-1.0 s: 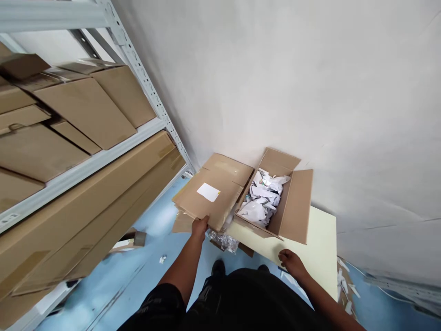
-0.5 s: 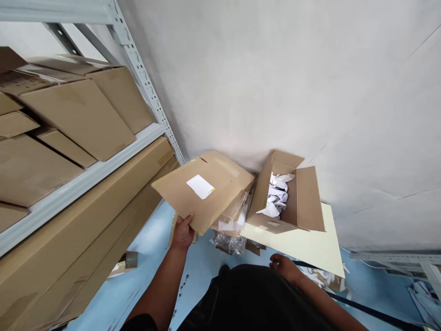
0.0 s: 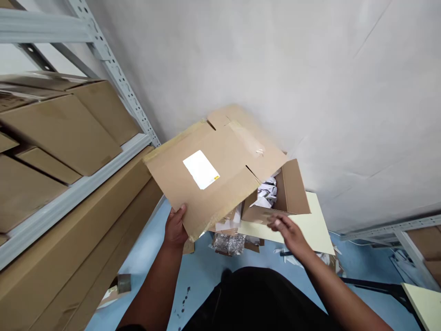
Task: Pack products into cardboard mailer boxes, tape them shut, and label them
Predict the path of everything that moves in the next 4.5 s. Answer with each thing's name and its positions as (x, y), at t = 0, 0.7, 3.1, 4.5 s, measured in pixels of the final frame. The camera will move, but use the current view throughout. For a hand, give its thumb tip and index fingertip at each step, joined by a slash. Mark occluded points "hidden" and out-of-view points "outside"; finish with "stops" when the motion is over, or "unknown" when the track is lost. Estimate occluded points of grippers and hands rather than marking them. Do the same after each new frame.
brown cardboard mailer box with white label: (215, 170) (348, 227) outside outside
left hand: (186, 205)/(185, 195) (301, 234)/(290, 217) outside outside
right hand: (277, 221)/(273, 216) outside/(428, 280) unknown

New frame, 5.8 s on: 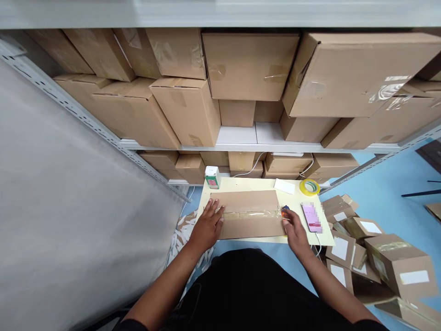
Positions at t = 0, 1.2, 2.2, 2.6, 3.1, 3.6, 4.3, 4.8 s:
brown cardboard mailer box with white label: (248, 214) (249, 210) (243, 217) (244, 219) (244, 219) (239, 219) (239, 219) (245, 217)
blue and orange tape dispenser: (285, 211) (285, 211) (284, 219) (285, 222) (280, 213) (234, 215) stops
left hand: (223, 220)/(226, 207) (222, 210)/(227, 198) (222, 224)/(225, 212) (224, 224)/(226, 212) (227, 222)/(232, 213) (227, 211)/(231, 217) (199, 214)/(203, 214) (216, 215)/(217, 212)
right hand: (285, 221)/(286, 210) (277, 220)/(272, 210) (286, 224)/(294, 221) (286, 226)/(292, 226) (284, 217)/(287, 203) (250, 219)/(243, 203) (247, 223)/(240, 206) (243, 221)/(242, 205)

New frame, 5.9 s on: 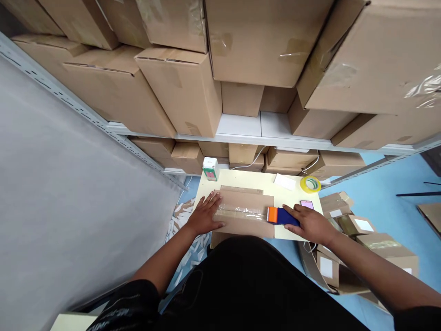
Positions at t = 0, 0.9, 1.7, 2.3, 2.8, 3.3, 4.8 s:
blue and orange tape dispenser: (281, 216) (301, 217) (298, 228) (291, 209) (287, 216) (292, 233) (292, 233)
right hand: (287, 226)/(282, 206) (301, 224)/(296, 209) (289, 225)/(285, 223) (285, 214)/(294, 207) (285, 216)/(286, 219) (269, 210)/(267, 208) (270, 209)/(271, 206)

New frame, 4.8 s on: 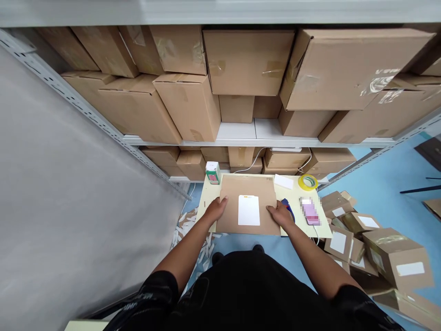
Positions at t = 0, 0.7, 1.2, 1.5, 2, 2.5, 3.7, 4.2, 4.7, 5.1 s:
brown cardboard mailer box with white label: (248, 204) (248, 202) (247, 205) (247, 203) (252, 204) (248, 210) (172, 324) outside (162, 328) (166, 319)
left hand: (227, 196)/(227, 199) (221, 225)/(220, 209) (225, 205)/(229, 199) (232, 214)/(232, 209) (227, 211)/(217, 203) (219, 229)/(216, 228) unknown
right hand: (270, 205)/(271, 203) (275, 228)/(276, 217) (273, 207)/(269, 203) (254, 212)/(261, 214) (278, 208)/(282, 208) (273, 201)/(271, 203) (180, 293)/(187, 283) (167, 303)/(177, 291) (171, 299)/(180, 290) (173, 292)/(183, 282)

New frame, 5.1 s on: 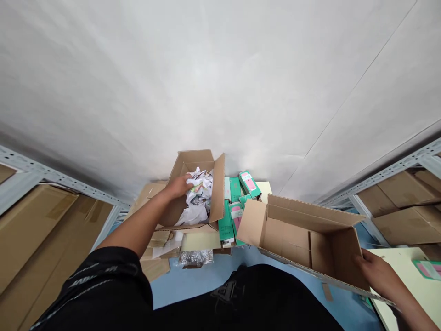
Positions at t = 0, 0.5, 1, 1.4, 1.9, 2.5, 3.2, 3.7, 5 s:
brown cardboard mailer box with white label: (307, 243) (302, 241) (301, 243) (316, 256) (362, 285) outside outside stops
large wad of crumpled white paper: (197, 182) (235, 179) (293, 245) (283, 253) stops
green, white and pink product carton: (429, 269) (429, 269) (429, 269) (429, 269) (429, 269) (429, 269) outside outside outside
left hand: (192, 186)/(192, 184) (220, 186)/(218, 184) (290, 242)/(292, 236) (289, 236)/(294, 229) (305, 223)/(302, 214) (404, 270)/(393, 253) outside outside outside/(429, 311)
right hand: (352, 255)/(347, 256) (351, 258)/(345, 258) (356, 271)/(348, 270) (378, 299)/(369, 299) outside outside outside outside outside

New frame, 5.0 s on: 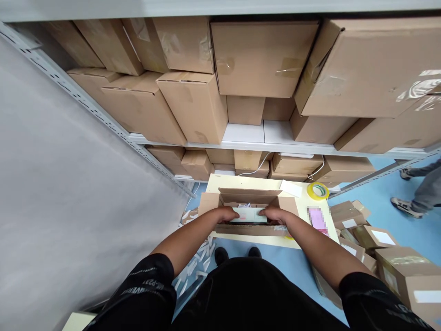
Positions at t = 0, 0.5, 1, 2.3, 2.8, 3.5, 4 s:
brown cardboard mailer box with white label: (249, 212) (251, 211) (237, 216) outside outside outside outside
green, white and pink product carton: (249, 215) outside stops
left hand: (242, 219)/(236, 218) (225, 219)/(220, 205) (183, 243)/(182, 238) outside outside unknown
right hand: (257, 213)/(259, 214) (276, 219)/(281, 221) (267, 211)/(268, 214) outside outside outside outside

